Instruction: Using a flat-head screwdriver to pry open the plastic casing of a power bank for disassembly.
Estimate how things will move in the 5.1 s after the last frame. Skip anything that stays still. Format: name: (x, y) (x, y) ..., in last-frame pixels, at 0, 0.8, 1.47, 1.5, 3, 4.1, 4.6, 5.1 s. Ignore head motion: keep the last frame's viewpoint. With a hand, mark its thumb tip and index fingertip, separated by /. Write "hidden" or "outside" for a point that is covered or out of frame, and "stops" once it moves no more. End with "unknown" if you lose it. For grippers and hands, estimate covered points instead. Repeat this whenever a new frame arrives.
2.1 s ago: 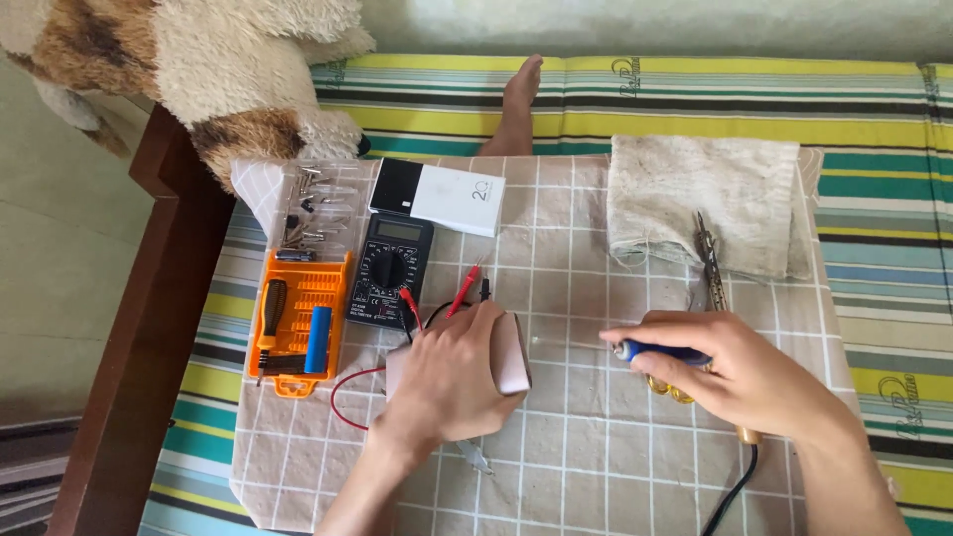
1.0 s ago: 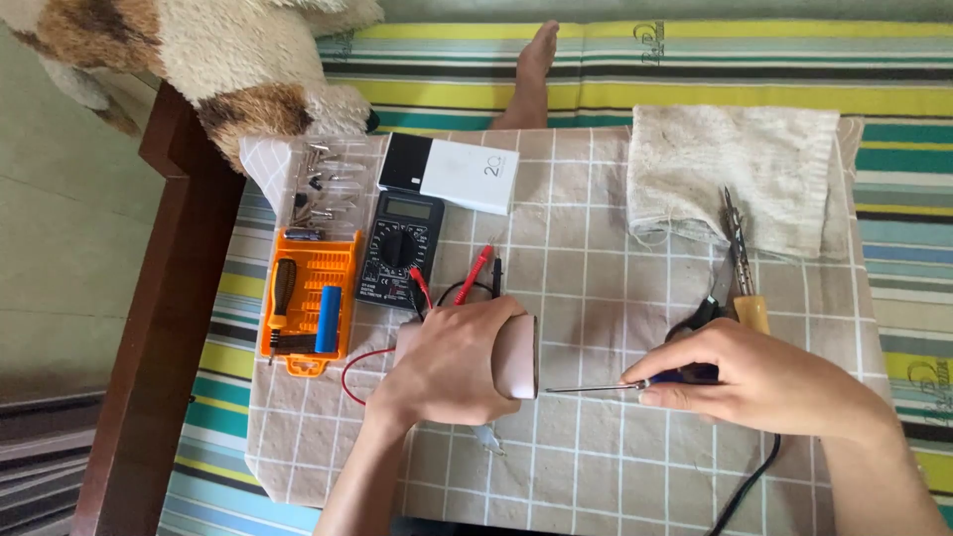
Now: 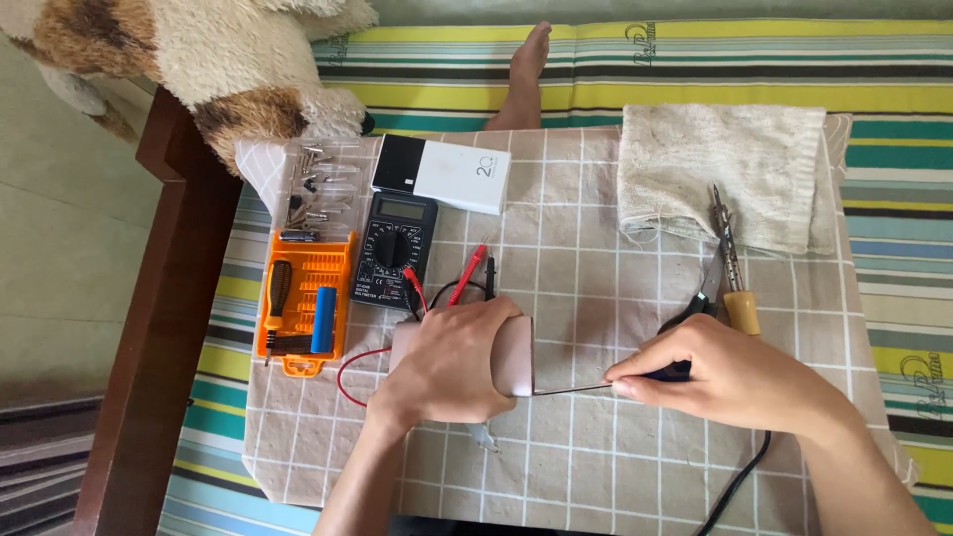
pale pink power bank: (476, 357) (478, 354) (465, 357) (466, 356) (457, 363) (459, 353) (460, 343) (474, 352)
blue and grey handled screwdriver: (622, 383) (625, 374) (636, 392) (636, 387) (631, 383) (629, 369) (630, 356) (637, 349)
left hand: (508, 397)/(516, 336) (514, 392)/(515, 329) (522, 374)/(511, 323) (519, 372)/(509, 322) (498, 369)/(492, 330) (509, 363)/(502, 320) (504, 361)/(499, 312) (504, 375)/(485, 314)
right hand: (619, 397)/(602, 389) (619, 389)/(603, 383) (650, 408)/(602, 380) (650, 405)/(606, 380) (642, 398)/(604, 384) (639, 387)/(610, 367) (641, 361)/(613, 350) (660, 366)/(609, 346)

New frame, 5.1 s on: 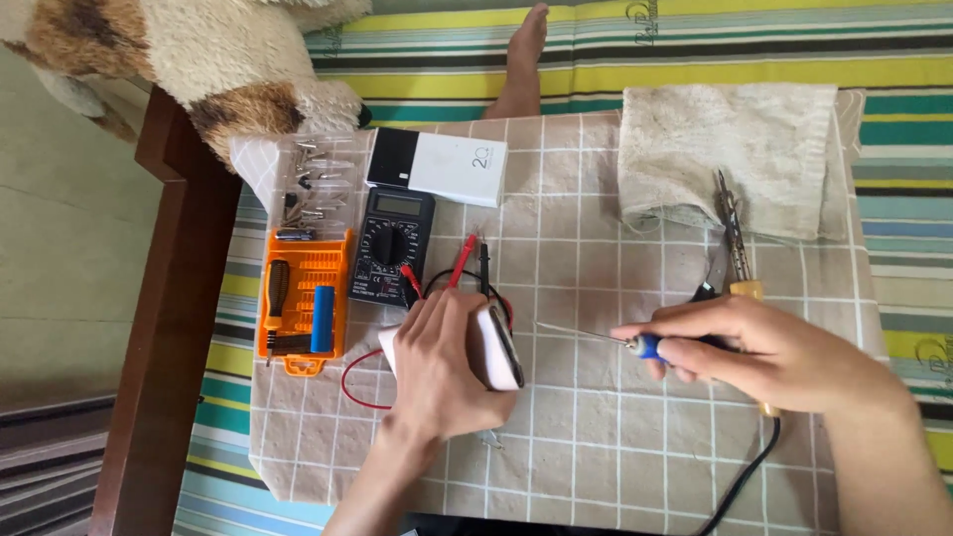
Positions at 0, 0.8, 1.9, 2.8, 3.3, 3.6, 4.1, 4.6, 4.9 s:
pale pink power bank: (474, 348) (499, 414) (537, 414) (555, 430) (571, 370) (563, 367) hidden hidden hidden
blue and grey handled screwdriver: (640, 344) (656, 293) (789, 333) (741, 332) (710, 396) (790, 367) (740, 364) (801, 369) (808, 445)
left hand: (505, 372)/(484, 310) (564, 423)/(507, 369) (575, 398)/(584, 350) (604, 410)/(604, 387) (619, 362)/(620, 338) (614, 361)/(612, 330) (609, 362)/(601, 325) (612, 369)/(589, 400) (620, 369)/(595, 401)
right hand: (664, 361)/(612, 341) (681, 334)/(648, 262) (935, 318)/(792, 355) unknown

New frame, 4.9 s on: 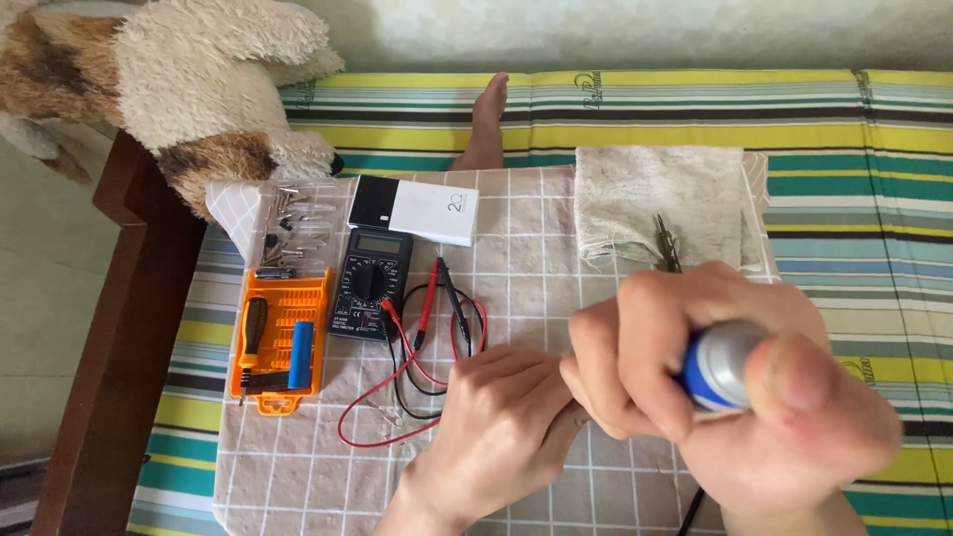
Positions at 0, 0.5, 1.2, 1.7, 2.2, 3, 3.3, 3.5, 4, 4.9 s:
pale pink power bank: hidden hidden (525, 373) (529, 361) (539, 355) (555, 346) (553, 359) (549, 356) (552, 361) (556, 362)
blue and grey handled screwdriver: (709, 369) (698, 372) (640, 314) (664, 318) (594, 343) (722, 301) (682, 298) (629, 324) (642, 309) (658, 292)
left hand: (586, 379)/(567, 410) (568, 376)/(549, 403) (566, 349)/(543, 374) (579, 345)/(547, 360) (543, 316)/(514, 344) (593, 343)/(580, 321) (586, 353)/(575, 321) (592, 354)/(577, 320) (594, 356)/(577, 336) (592, 359)/(565, 353)
right hand: (778, 361)/(678, 415) (752, 357)/(670, 407) (696, 278)/(598, 361) (690, 264)/(637, 366) (594, 306)/(615, 374) (805, 257)/(692, 313) (735, 265)/(655, 342) (708, 258)/(666, 336) (666, 244)/(637, 276) (743, 249)/(637, 251)

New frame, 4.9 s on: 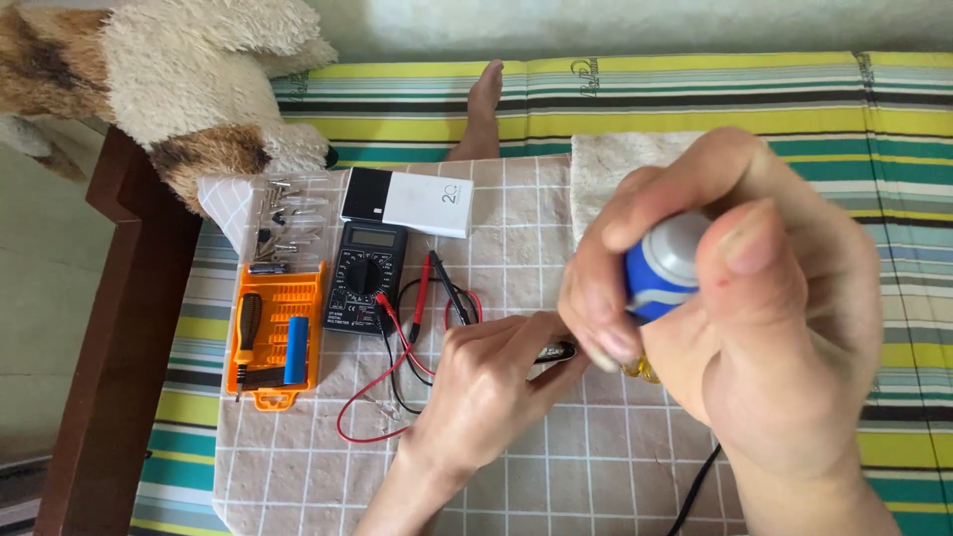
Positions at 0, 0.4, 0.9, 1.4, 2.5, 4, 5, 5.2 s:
blue and grey handled screwdriver: (652, 280) (651, 297) (629, 323) (633, 334) (650, 322) (645, 309) (639, 305) (639, 300)
right hand: (742, 233)/(631, 238) (707, 262)/(647, 269) (773, 327)/(682, 334) (742, 310)/(658, 308) (784, 286)/(674, 317) (751, 287)/(588, 294) (723, 276)/(625, 256) (727, 264)/(617, 255)

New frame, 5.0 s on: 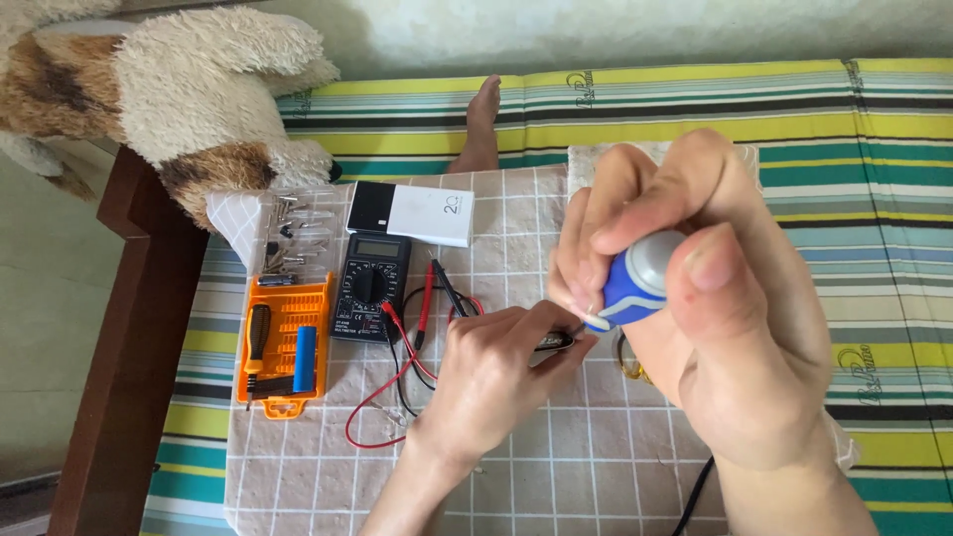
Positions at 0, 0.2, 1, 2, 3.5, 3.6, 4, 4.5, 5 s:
blue and grey handled screwdriver: (628, 286) (629, 282) (611, 298) (684, 315) hidden (860, 463) (852, 256) (759, 237) (741, 263)
left hand: (591, 337)/(571, 328) (590, 332)/(564, 324) (597, 333)/(572, 316) (590, 344)/(577, 340) (590, 329)/(578, 327) (592, 334)/(578, 334) (579, 314)/(571, 305) (588, 329)/(575, 329) (590, 340)/(586, 323)
right hand: (697, 256)/(617, 246) (699, 245)/(610, 245) (820, 299)/(713, 333) (788, 289)/(664, 348) unknown

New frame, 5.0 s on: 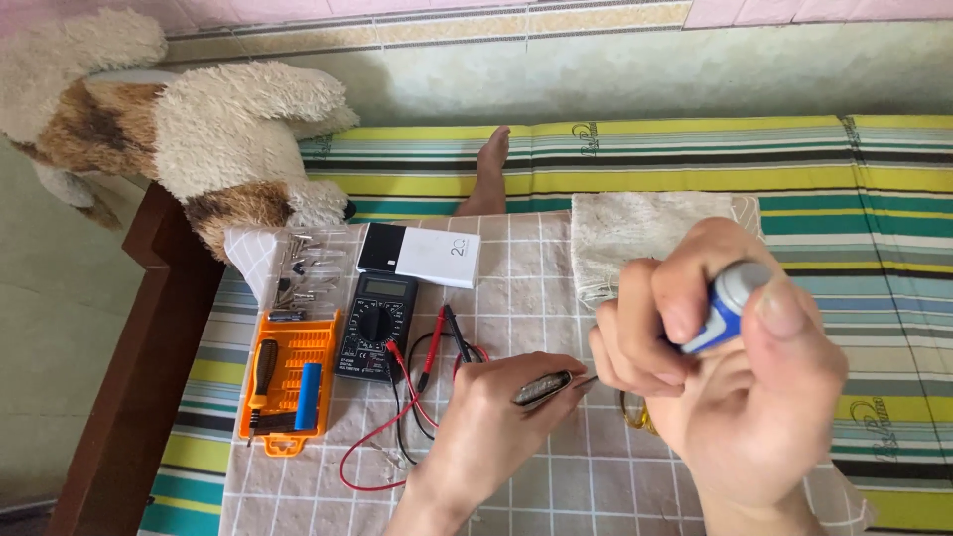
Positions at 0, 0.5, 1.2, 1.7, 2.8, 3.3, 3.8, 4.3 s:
blue and grey handled screwdriver: (706, 329) (685, 325) (684, 336) (698, 340) (690, 354) (655, 358) (651, 383) (622, 375)
left hand: (585, 388)/(581, 371) (598, 417)/(584, 383) (595, 407)/(583, 383) (591, 404)/(584, 384) (584, 396)/(586, 383) (583, 393)/(579, 381) (590, 397)/(588, 383) (586, 398)/(591, 389)
right hand: (756, 299)/(687, 334) (751, 294)/(681, 325) (749, 310)/(669, 340) (757, 318)/(680, 358) (734, 343)/(671, 388) (690, 366)/(622, 383) (728, 382)/(681, 335) (736, 364)/(648, 354)

